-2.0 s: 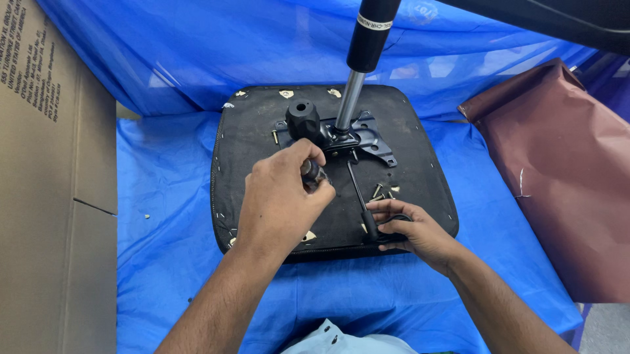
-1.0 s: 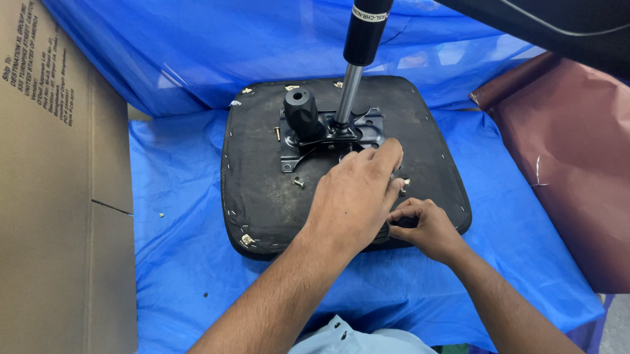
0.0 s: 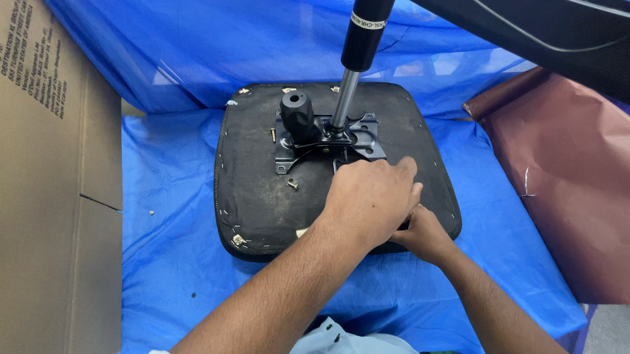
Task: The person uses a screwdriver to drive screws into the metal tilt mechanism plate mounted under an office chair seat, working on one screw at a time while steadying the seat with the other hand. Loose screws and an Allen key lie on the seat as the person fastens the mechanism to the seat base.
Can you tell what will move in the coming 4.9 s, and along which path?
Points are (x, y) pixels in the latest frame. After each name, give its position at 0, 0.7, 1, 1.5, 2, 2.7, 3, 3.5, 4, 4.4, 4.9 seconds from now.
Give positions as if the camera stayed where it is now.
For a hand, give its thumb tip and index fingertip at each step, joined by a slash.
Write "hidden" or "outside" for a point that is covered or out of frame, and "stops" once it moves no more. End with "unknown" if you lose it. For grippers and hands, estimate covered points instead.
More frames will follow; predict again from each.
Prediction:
screwdriver with dark handle: hidden hidden (388, 176) (373, 174) (399, 179) (399, 185) (406, 184) (400, 178) (398, 179) (400, 178) (402, 184)
left hand: (418, 186)/(395, 182) (412, 183)/(393, 180) (397, 177)/(383, 173) (386, 158)/(364, 140) (290, 208)/(265, 184) (288, 214)/(268, 186) stops
right hand: (379, 234)/(385, 219) (380, 236)/(385, 221) (383, 235)/(390, 207) (364, 207)/(367, 187) (391, 187)/(399, 159) (393, 173)/(408, 151) (406, 171)/(418, 148) (404, 164)/(422, 141) (401, 166)/(416, 143) stops

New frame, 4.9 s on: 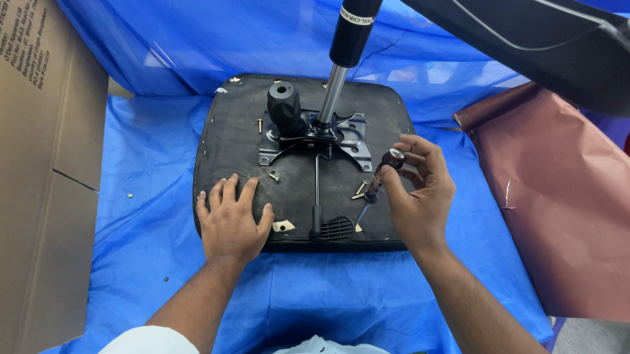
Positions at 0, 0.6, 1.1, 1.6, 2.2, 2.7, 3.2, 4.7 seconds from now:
right hand: (383, 165)/(395, 144) (384, 168)/(393, 144) (384, 171)/(399, 147) (382, 171)/(396, 146) (376, 175)/(392, 152) (376, 171)/(392, 150) (374, 169)/(387, 147) (363, 174)/(379, 147)

